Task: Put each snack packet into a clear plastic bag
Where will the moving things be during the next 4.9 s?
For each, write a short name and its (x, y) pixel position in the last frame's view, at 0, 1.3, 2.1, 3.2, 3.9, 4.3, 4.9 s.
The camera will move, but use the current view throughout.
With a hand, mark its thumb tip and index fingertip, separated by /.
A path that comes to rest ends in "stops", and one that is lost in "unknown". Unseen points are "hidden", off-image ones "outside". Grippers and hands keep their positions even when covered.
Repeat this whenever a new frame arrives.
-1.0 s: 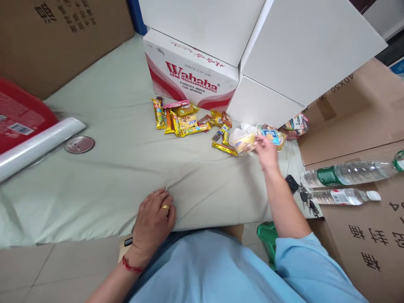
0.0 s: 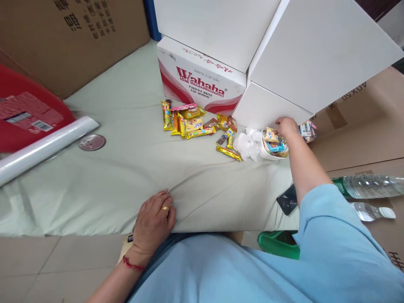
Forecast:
clear plastic bag: hidden (232, 170) (197, 193) (197, 202) (199, 198) (197, 202) (188, 207)
left hand: (171, 204)/(175, 199) (171, 208)/(176, 204) (196, 195)/(194, 201) (188, 197)/(191, 207) (183, 199)/(181, 202) (177, 192)/(185, 198) (170, 192)/(178, 204)

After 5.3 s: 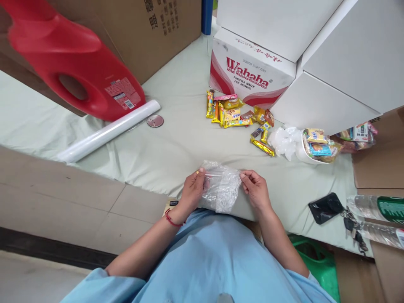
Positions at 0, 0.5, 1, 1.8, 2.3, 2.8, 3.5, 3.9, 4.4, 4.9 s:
clear plastic bag: (221, 186) (224, 187) (219, 186) (229, 179) (232, 177) (230, 174) (233, 178) (239, 178) (241, 178) (242, 181)
left hand: (204, 167)/(209, 182) (207, 165)/(213, 178) (205, 167)/(212, 177) (209, 154)/(210, 169) (201, 157)/(205, 170) (194, 155)/(203, 166) (212, 178)/(215, 170) (215, 179)/(216, 171) (217, 180)/(215, 169) (212, 180)/(212, 171)
right hand: (240, 174)/(240, 176) (247, 177)/(244, 177) (235, 173)/(234, 173) (275, 172)/(277, 172) (267, 169)/(269, 165) (266, 171)/(267, 173) (256, 167)/(253, 166) (212, 183)/(215, 174) (218, 181)/(222, 177) (229, 181)/(230, 183)

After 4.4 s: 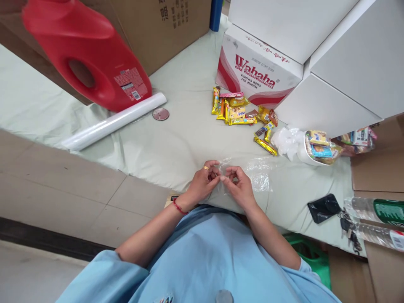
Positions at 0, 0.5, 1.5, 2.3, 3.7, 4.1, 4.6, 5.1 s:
clear plastic bag: (245, 175) (246, 178) (230, 166) (212, 166) (234, 159) (234, 163) (230, 168) (229, 167)
left hand: (221, 176)/(219, 165) (215, 176)/(216, 167) (203, 145)/(203, 151) (192, 165)/(199, 161) (210, 156)/(210, 148) (212, 158)/(214, 144) (214, 161)/(214, 143) (210, 161)/(209, 142)
right hand: (222, 176)/(225, 173) (233, 177)/(234, 179) (239, 193)/(237, 194) (217, 151)/(219, 153) (265, 177)/(263, 171) (271, 188)/(266, 176) (270, 181)/(265, 176) (259, 170)/(256, 159)

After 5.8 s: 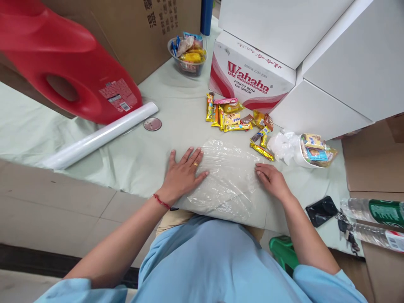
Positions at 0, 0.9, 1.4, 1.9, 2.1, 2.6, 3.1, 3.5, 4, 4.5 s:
square yellow snack packet with black stripe: (232, 119) (245, 115) (222, 170) (244, 163) (232, 166) (224, 170) (224, 170) (224, 170) (221, 168) (261, 169)
pink snack packet: (225, 101) (225, 101) (225, 101) (225, 101) (225, 101) (225, 101) (226, 96) (255, 156) (256, 169) (249, 166)
right hand: (257, 172)/(252, 168) (239, 122)/(247, 113) (223, 183)/(215, 174) (245, 170)/(240, 160) (236, 174)/(230, 164) (238, 137)/(236, 135) (230, 102)/(228, 98) (256, 160)/(255, 159) (217, 173)/(219, 160) (259, 167)/(257, 160)

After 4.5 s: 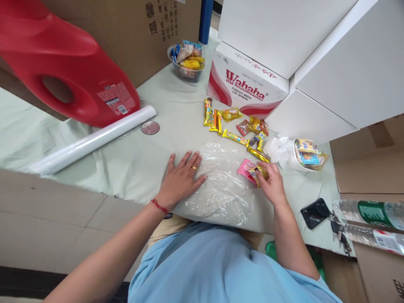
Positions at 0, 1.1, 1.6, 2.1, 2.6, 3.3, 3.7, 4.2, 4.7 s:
clear plastic bag: (221, 183) (221, 183) (221, 183) (221, 183) (221, 183) (223, 170) (214, 171) (222, 170) (220, 185)
square yellow snack packet with black stripe: (259, 173) (298, 192) (240, 175) (243, 174) (249, 160) (255, 143) stops
pink snack packet: (247, 169) (284, 163) (225, 174) (225, 171) (220, 177) stops
red-brown snack packet: (244, 127) (244, 127) (244, 127) (244, 127) (239, 127) (225, 160) stops
right hand: (256, 171)/(254, 164) (292, 170)/(286, 174) (230, 170)/(230, 167) (234, 165)/(233, 161) (237, 128)/(245, 125) (247, 153)/(245, 152) (219, 175)/(217, 162) (243, 185)/(243, 177) (259, 232)/(251, 228)

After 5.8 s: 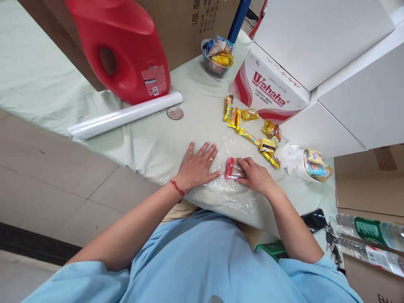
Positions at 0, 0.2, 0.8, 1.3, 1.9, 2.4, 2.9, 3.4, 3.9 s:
clear plastic bag: (232, 178) (232, 178) (232, 178) (232, 178) (238, 178) (238, 170) (242, 171) stops
left hand: (222, 171)/(221, 150) (221, 170)/(221, 150) (220, 169)/(220, 150) (216, 168)/(219, 153) (200, 175)/(218, 170) (208, 161)/(218, 156) (214, 179)/(228, 170) (220, 163)/(220, 167) (218, 150)/(217, 154)
right hand: (238, 179)/(236, 159) (238, 179)/(234, 160) (232, 175)/(235, 156) (234, 179)/(237, 160) (247, 201)/(241, 198) (257, 174)/(252, 175) (256, 170)/(252, 172) (256, 168)/(253, 170) (250, 154)/(246, 160)

